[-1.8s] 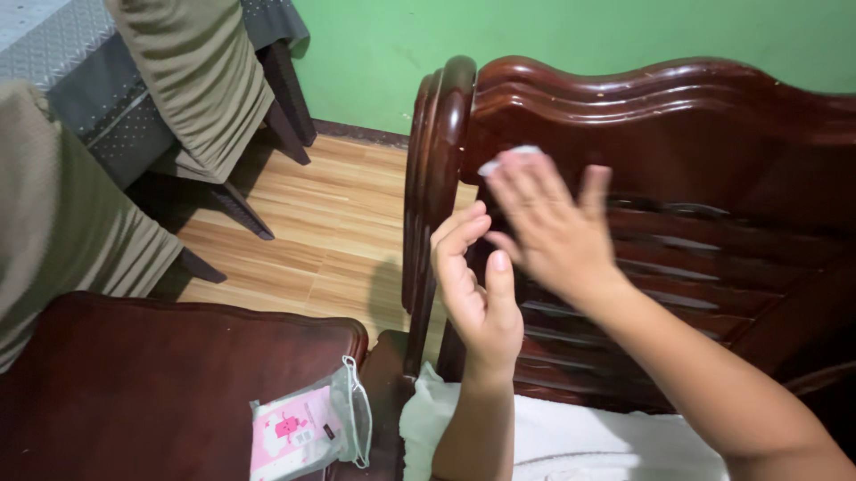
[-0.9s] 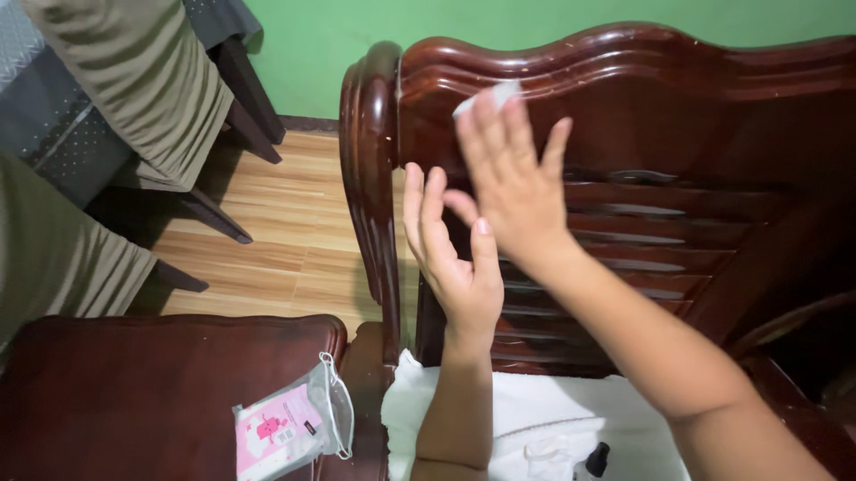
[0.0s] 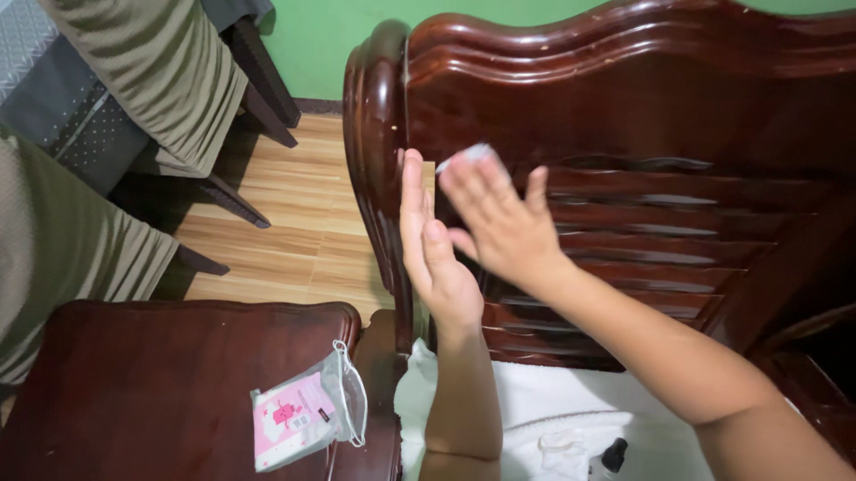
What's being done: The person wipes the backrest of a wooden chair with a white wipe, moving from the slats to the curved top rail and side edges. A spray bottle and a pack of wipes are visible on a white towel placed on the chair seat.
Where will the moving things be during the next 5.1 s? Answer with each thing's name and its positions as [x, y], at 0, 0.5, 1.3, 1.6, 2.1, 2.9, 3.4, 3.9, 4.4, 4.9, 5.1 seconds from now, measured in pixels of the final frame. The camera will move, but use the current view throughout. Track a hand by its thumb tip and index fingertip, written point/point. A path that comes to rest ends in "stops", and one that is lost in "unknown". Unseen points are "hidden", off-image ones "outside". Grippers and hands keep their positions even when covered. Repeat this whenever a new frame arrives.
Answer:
white folded wipe: [465, 159] [477, 156] [541, 172] [657, 174] [625, 174] [728, 184] [748, 201] [778, 203] [782, 202] [782, 221] [718, 222]
left hand: [425, 219]/[410, 161] [414, 217]/[412, 155] [454, 207]/[438, 161] [507, 202]/[505, 167] [545, 199]/[545, 171] [608, 215]/[606, 194] [644, 232]/[645, 214] [658, 239]/[661, 221] [672, 249]/[677, 231] [641, 257]/[649, 243] [586, 255]/[590, 246]
right hand: [450, 227]/[454, 170] [463, 231]/[466, 172] [504, 232]/[531, 173] [585, 225]/[657, 175] [533, 222]/[607, 175] [625, 232]/[711, 186] [633, 240]/[728, 203] [679, 235]/[784, 207] [680, 236]/[792, 206] [680, 248]/[781, 228] [621, 255]/[712, 224]

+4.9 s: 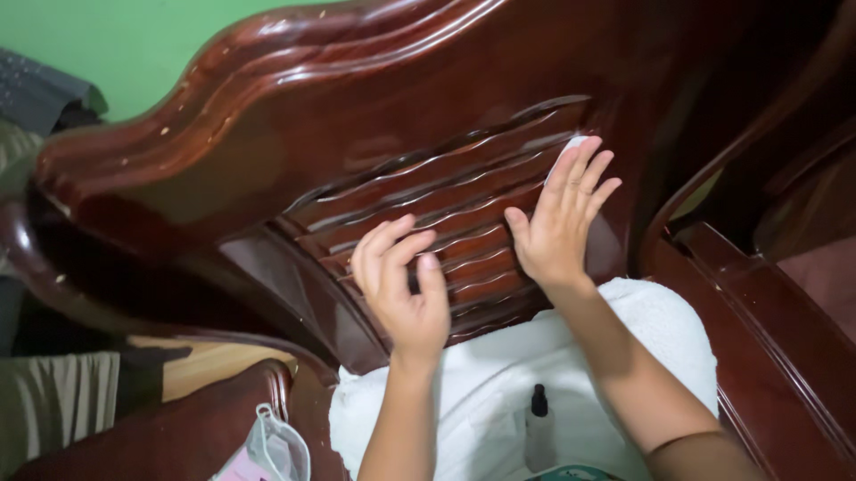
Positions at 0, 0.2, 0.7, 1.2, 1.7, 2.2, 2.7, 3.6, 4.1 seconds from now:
white folded wipe: [572, 146] [522, 169] [536, 160] [395, 208] [514, 168] [345, 223] [361, 277] [269, 227] [324, 326]
left hand: [429, 258]/[428, 242] [390, 272]/[388, 263] [370, 289]/[367, 280] [335, 294]/[333, 287] [290, 317]/[301, 293] [255, 345]/[280, 305] [256, 349]/[282, 309] [226, 382]/[214, 320] [226, 384]/[230, 317]
right hand: [505, 207]/[574, 153] [459, 236]/[516, 175] [460, 231]/[525, 170] [381, 279]/[386, 217] [448, 238]/[503, 174] [326, 298]/[334, 234] [371, 318]/[352, 285] [305, 304]/[262, 256] [365, 364]/[322, 342]

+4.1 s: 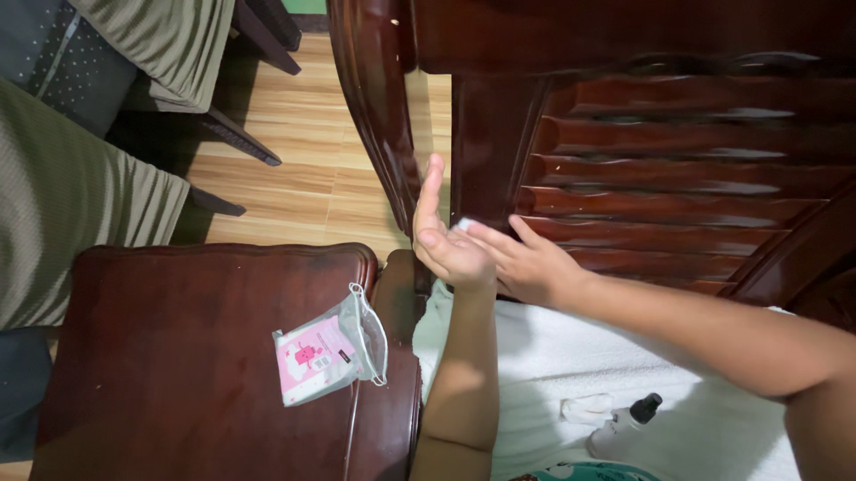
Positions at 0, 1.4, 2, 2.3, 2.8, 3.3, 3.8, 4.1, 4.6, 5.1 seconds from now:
white folded wipe: [465, 226] [576, 154] [800, 159] [688, 159] [581, 179] [756, 175] [778, 183] [780, 186] [848, 166] outside
left hand: [421, 229]/[434, 168] [477, 210]/[498, 166] [558, 204]/[574, 173] [555, 204]/[569, 170] [570, 210]/[581, 175] [647, 231]/[647, 199] [671, 241]/[663, 209] [693, 233]/[691, 209] [818, 209]/[839, 166] outside
right hand: [488, 278]/[460, 239] [532, 217]/[564, 159] [680, 197]/[780, 162] [583, 213]/[664, 164] [543, 232]/[572, 183] [646, 220]/[744, 174] [681, 220]/[791, 180] [734, 217]/[806, 178] [848, 177]/outside outside

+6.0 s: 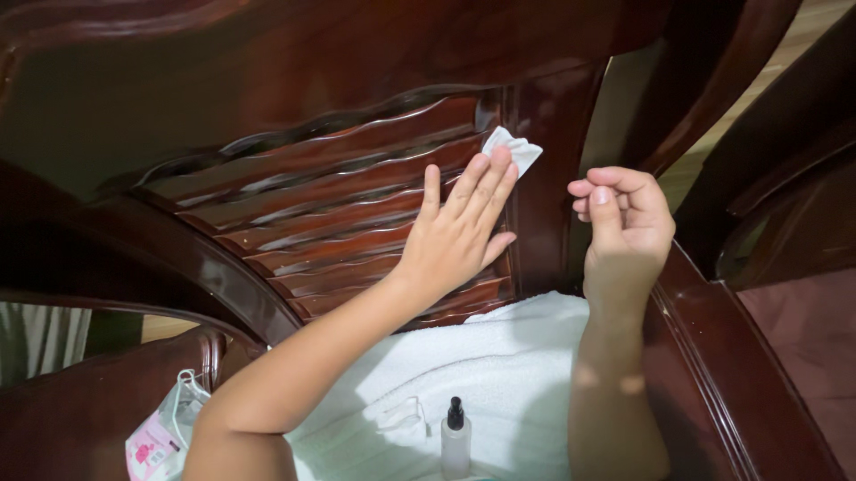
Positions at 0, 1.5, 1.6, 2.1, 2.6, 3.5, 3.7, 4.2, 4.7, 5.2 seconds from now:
white folded wipe: [511, 151] [570, 198] [567, 219] [559, 125] [548, 202] [578, 203] [577, 209] [555, 187] [548, 219] [529, 132]
left hand: [515, 234]/[512, 161] [521, 275]/[563, 209] [520, 292]/[557, 231] [516, 219]/[542, 145] [512, 265]/[542, 203] [528, 270]/[573, 210] [530, 276]/[572, 215] [516, 258]/[543, 194] [526, 234]/[529, 221] [503, 144]/[502, 142]
right hand: [600, 186]/[600, 174] [676, 182]/[678, 172] [674, 183]/[676, 173] [678, 183]/[680, 175] [669, 182]/[669, 172] [667, 180]/[669, 169] [665, 182]/[668, 172] [650, 181]/[650, 169] [639, 182]/[638, 170] [640, 180]/[636, 168]

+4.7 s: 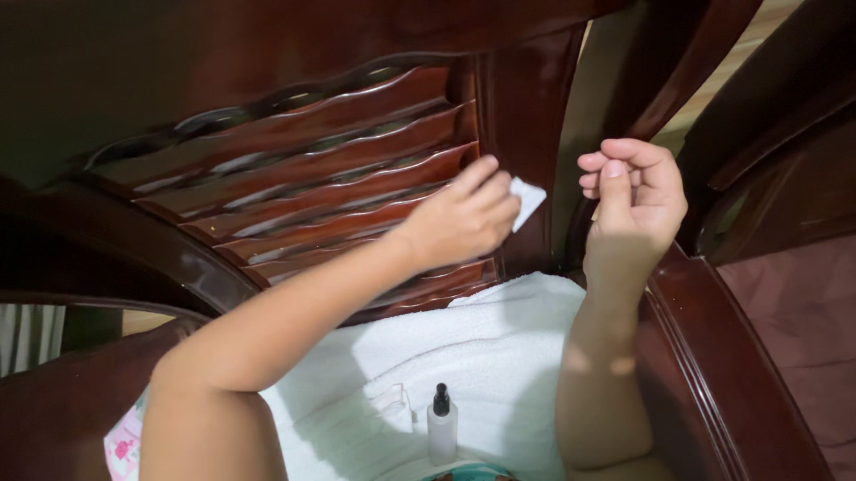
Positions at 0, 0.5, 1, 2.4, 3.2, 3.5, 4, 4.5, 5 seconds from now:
white folded wipe: [524, 200] [498, 109] [506, 248] [527, 250] [457, 267] [387, 352] [370, 441] [351, 423] [331, 378]
small white cotton swab: hidden hidden hidden hidden hidden hidden hidden [370, 406] [299, 387]
left hand: [503, 217]/[505, 203] [471, 122]/[471, 120] [491, 258]/[489, 249] [490, 275]/[522, 251] [445, 281]/[448, 272] [381, 349]/[381, 337] [359, 434]/[368, 424] [362, 429]/[342, 400] [326, 375]/[322, 368]
right hand: [613, 159]/[611, 147] [614, 157]/[610, 145] [616, 154]/[615, 141] [619, 150]/[616, 138] [609, 152]/[609, 143] [484, 240]/[480, 239] [396, 405]/[388, 396] [376, 409]/[373, 402] [331, 372]/[326, 370]

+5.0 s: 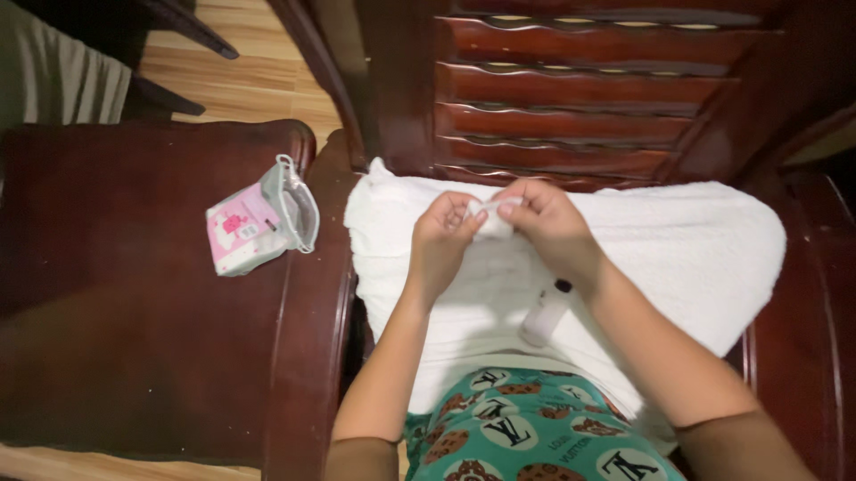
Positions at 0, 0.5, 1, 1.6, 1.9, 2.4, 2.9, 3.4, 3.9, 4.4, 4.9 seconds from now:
white folded wipe: [491, 216] [421, 32] [403, 106] [405, 101] [400, 151] [393, 138] [445, 62] [445, 126] [415, 38] [388, 59] [426, 110]
small white cotton swab: [452, 217] [384, 183] [373, 172] [371, 173] [373, 175] [375, 179] [377, 175] [377, 176] [378, 177] [379, 174] [387, 171]
left hand: [482, 213]/[478, 206] [397, 171]/[383, 151] [385, 174]/[358, 155] [386, 174]/[357, 155] [387, 175]/[361, 155] [389, 175]/[365, 154] [393, 171]/[374, 153] [394, 171]/[376, 153] [394, 173]/[374, 156] [402, 175]/[379, 153] [408, 170]/[391, 150]
right hand: [500, 207]/[492, 205] [446, 46]/[433, 36] [427, 134]/[408, 118] [439, 154]/[405, 118] [433, 178]/[397, 152] [424, 173]/[397, 144] [450, 141]/[446, 77] [452, 184]/[440, 131] [425, 133]/[412, 65] [417, 142]/[390, 79] [441, 169]/[424, 115]

